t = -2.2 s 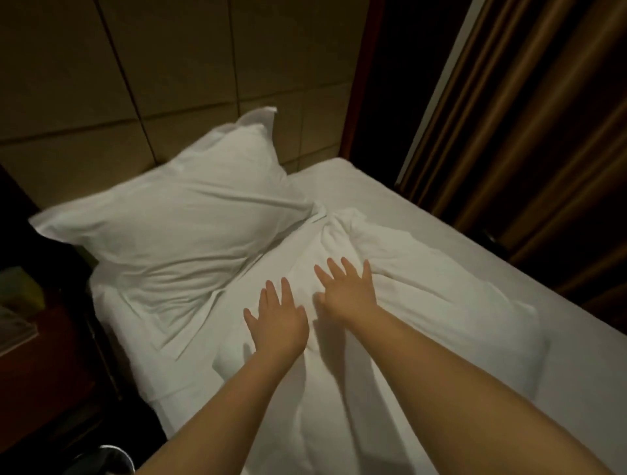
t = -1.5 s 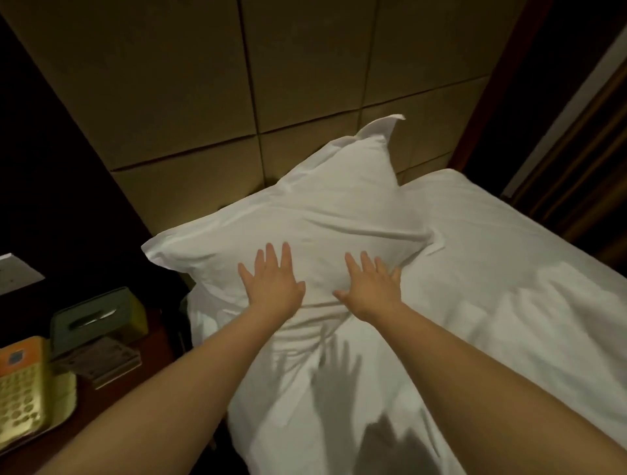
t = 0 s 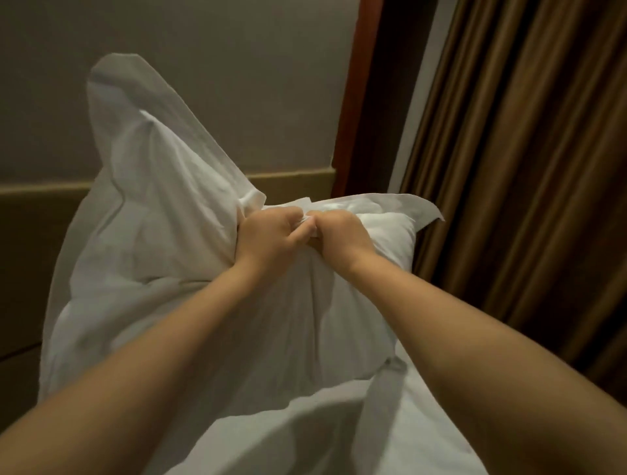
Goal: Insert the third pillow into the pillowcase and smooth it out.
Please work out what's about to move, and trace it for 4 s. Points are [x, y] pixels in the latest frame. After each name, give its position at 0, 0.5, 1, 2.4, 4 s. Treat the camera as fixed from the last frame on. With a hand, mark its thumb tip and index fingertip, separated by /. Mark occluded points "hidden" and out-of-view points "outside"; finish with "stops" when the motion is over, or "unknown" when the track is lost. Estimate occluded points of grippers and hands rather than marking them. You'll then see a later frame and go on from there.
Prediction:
white pillow in flanged pillowcase: [230, 289] outside outside outside outside
thick white folded bedding: [318, 441] [318, 441] [318, 441] [318, 441] outside

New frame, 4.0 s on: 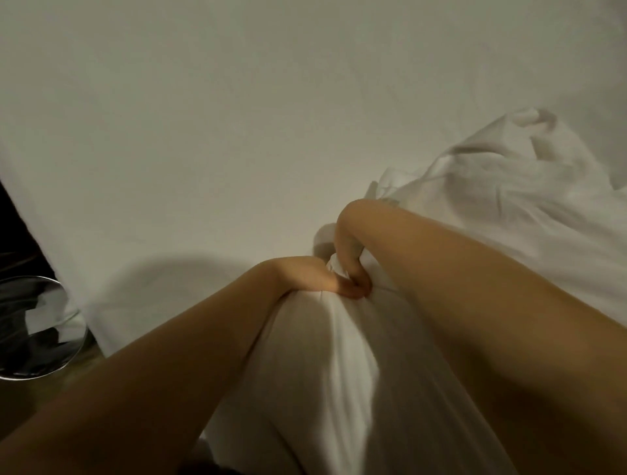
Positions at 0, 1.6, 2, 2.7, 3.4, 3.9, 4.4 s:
thick white folded bedding: [411, 333] outside outside outside outside stops
left hand: [362, 298]/[348, 285] outside outside outside outside unknown

